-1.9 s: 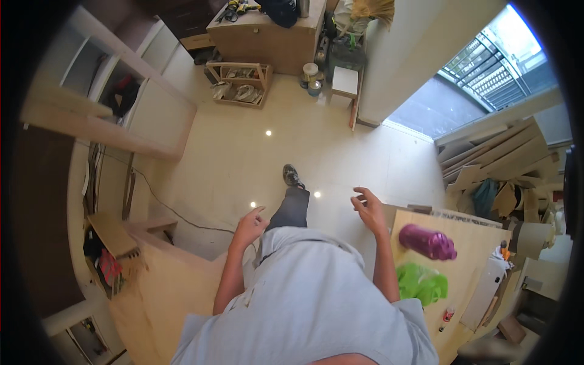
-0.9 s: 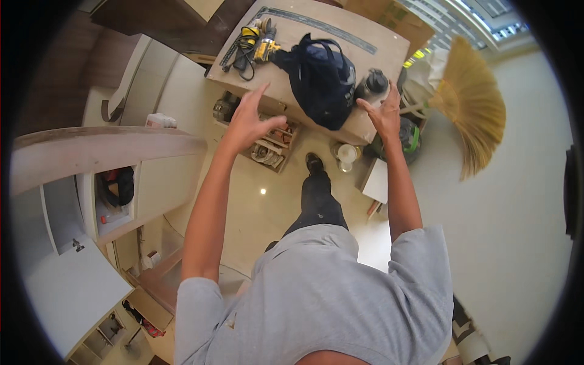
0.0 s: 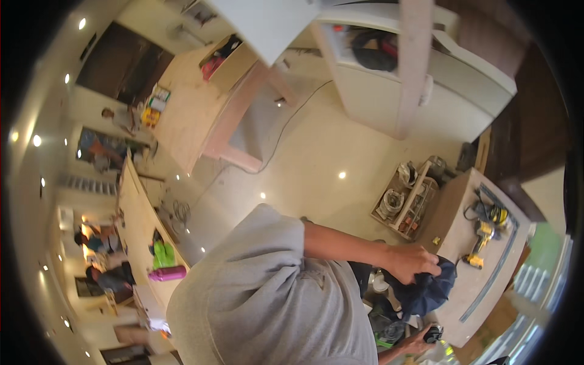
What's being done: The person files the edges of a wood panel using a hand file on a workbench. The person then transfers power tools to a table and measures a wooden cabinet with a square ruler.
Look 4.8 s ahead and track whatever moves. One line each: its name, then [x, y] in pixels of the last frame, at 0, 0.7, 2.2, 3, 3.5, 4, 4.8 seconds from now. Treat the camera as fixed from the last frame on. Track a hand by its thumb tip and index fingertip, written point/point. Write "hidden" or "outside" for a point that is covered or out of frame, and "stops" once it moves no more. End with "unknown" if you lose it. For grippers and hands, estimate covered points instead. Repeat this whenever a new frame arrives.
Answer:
dark navy cloth bag: [427, 287] [218, 161] [136, 218] [142, 235] [138, 234] [139, 188] [161, 167]
steel bottle with black cap: [429, 334] [282, 166] [142, 192] [137, 215] [139, 219] [162, 159] [191, 137]
left hand: [409, 280]/[426, 275] [199, 175]/[196, 160] [130, 226]/[124, 228] [136, 245]/[134, 249] [132, 240]/[128, 241] [131, 199]/[127, 191] [147, 172]/[146, 161]
right hand: [431, 324]/[435, 337] [272, 168]/[286, 154] [138, 193]/[138, 185] [135, 218]/[133, 211] [138, 220]/[136, 214] [156, 164]/[159, 152] [184, 136]/[188, 125]

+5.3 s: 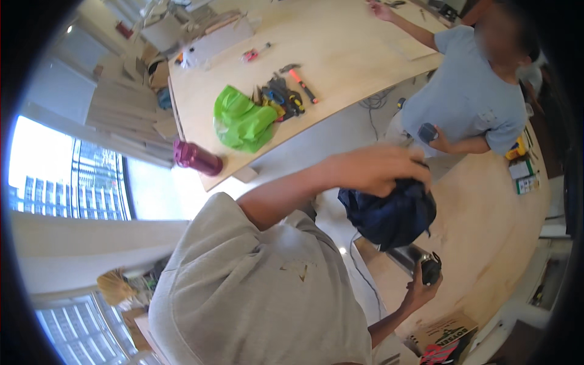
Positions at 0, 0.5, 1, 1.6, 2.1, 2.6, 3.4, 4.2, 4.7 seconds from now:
dark navy cloth bag: [391, 213] [210, 52] [181, 78] [189, 97] stops
steel bottle with black cap: [413, 260] [370, 147] [231, 54] [214, 75] [222, 76] [222, 76] [222, 76] [222, 76] hidden
left hand: [390, 184]/[423, 189] [187, 10]/outside [160, 71]/[170, 62] [174, 77]/[182, 68] [163, 87]/[171, 63] [212, 181]/[217, 161] [239, 216]/[244, 200] [259, 321]/[256, 320] [262, 325]/[261, 324]
right hand: [420, 262]/[433, 264] [372, 149]/[398, 134] [226, 57]/[238, 41] [209, 84]/[217, 66] [226, 83]/[235, 62] [316, 122]/[318, 123] [346, 184]/[353, 179] [246, 217]/[243, 211] [217, 279]/[217, 275]

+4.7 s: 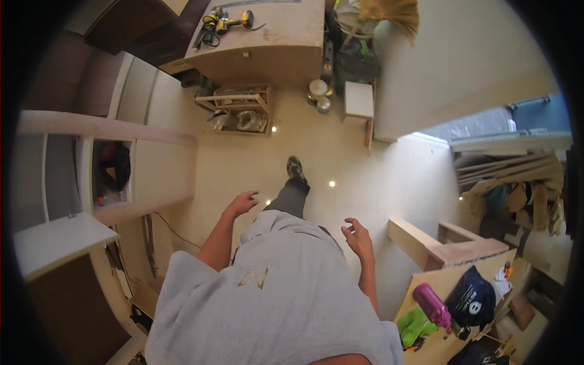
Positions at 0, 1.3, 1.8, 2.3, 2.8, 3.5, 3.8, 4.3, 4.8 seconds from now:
yellow angle grinder with wrapped cord: [209, 26] [209, 26] [209, 26] [209, 26] [211, 28] [209, 36] [214, 77] [262, 270] [314, 364]
yellow cordless drill: [234, 22] [234, 22] [234, 22] [234, 22] [231, 29] [241, 32] [273, 32] [248, 131] [262, 291]
left hand: [257, 202]/[257, 193] [240, 96]/[237, 97] [262, 153]/[261, 158] [228, 91]/[222, 93] [219, 41]/[201, 42] [222, 45]/[221, 53] [240, 86]/[231, 96] [292, 250]/[288, 257] [316, 344]/[320, 342]
right hand: [344, 226]/[347, 219] [297, 52]/[294, 63] [286, 47]/[288, 58] [238, 33]/[237, 25] [244, 34]/[242, 31] [254, 35]/[252, 32] [286, 38]/[281, 29] [267, 122]/[254, 117] [264, 268]/[255, 276]

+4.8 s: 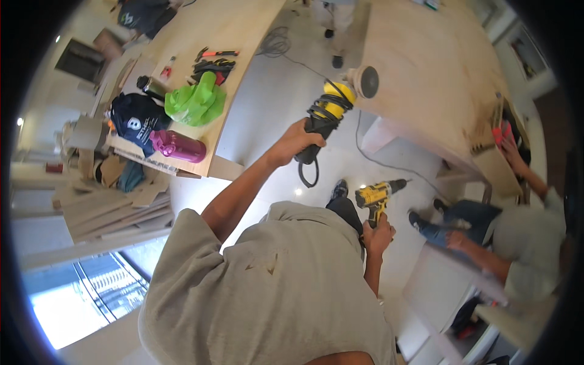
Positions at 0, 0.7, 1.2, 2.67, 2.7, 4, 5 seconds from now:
yellow angle grinder with wrapped cord: [330, 108] [202, 38] [184, 36] [184, 41] [184, 41] hidden hidden
yellow cordless drill: [377, 201] [277, 63] [243, 39] [210, 30] [210, 30] hidden hidden
small metal drill bits: outside outside outside outside outside outside [344, 358]
left hand: [323, 142]/[319, 132] [217, 48]/[216, 51] [194, 44]/[193, 48] [170, 53]/[160, 52] [174, 45]/[164, 43] [358, 303]/[360, 308] [330, 361]/[334, 357]
right hand: [367, 225]/[380, 216] [291, 81]/[296, 73] [256, 50]/[259, 43] [255, 61]/[256, 51] [264, 71]/[265, 61] [315, 312]/[312, 310] outside

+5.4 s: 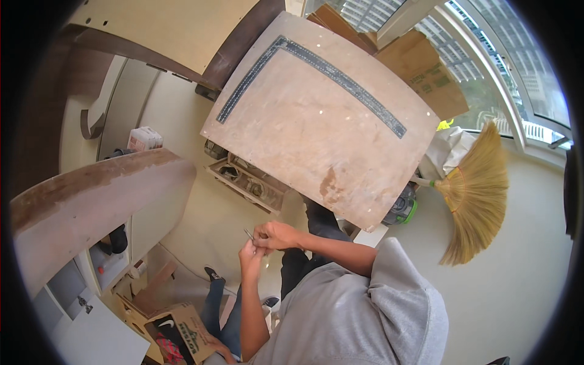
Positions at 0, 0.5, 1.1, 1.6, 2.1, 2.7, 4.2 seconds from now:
metal L-shaped square ruler: [347, 82] [347, 82] [347, 82] [347, 82] [339, 83] [337, 92] [292, 205]
left hand: [264, 243]/[261, 236] [263, 334]/[260, 333] outside outside outside [267, 331]/[272, 329] [272, 303]/[268, 297]
right hand: [260, 242]/[259, 239] [371, 99]/[379, 89] [369, 98]/[376, 84] [374, 105]/[380, 86] [374, 119]/[382, 110] [363, 136]/[374, 116] [289, 211]/[296, 205]

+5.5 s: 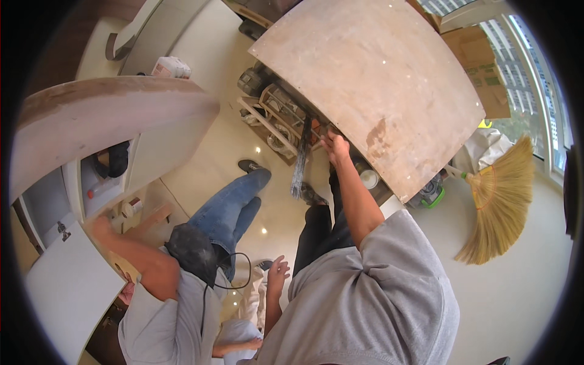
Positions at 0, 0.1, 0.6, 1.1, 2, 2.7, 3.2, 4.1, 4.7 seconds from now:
wooden chest lid with metal latch: [374, 87] [374, 87] [374, 87] [374, 87] [394, 73] [413, 110] [400, 102] [423, 108] [414, 94]
left hand: [285, 263]/[282, 256] [285, 266]/[283, 259] [283, 264]/[280, 257] [279, 260]/[276, 252] [281, 241]/[280, 233] [351, 173]/[346, 149] [329, 117]/[340, 98] [335, 119]/[350, 95] [332, 124]/[344, 94]
right hand: [329, 129]/[327, 130] [326, 129]/[327, 131] [321, 127]/[320, 123] [326, 126]/[322, 123] [350, 115]/[339, 112] [370, 115]/[354, 113] [382, 126]/[361, 128] [363, 141]/[364, 139] [363, 142]/[364, 140]

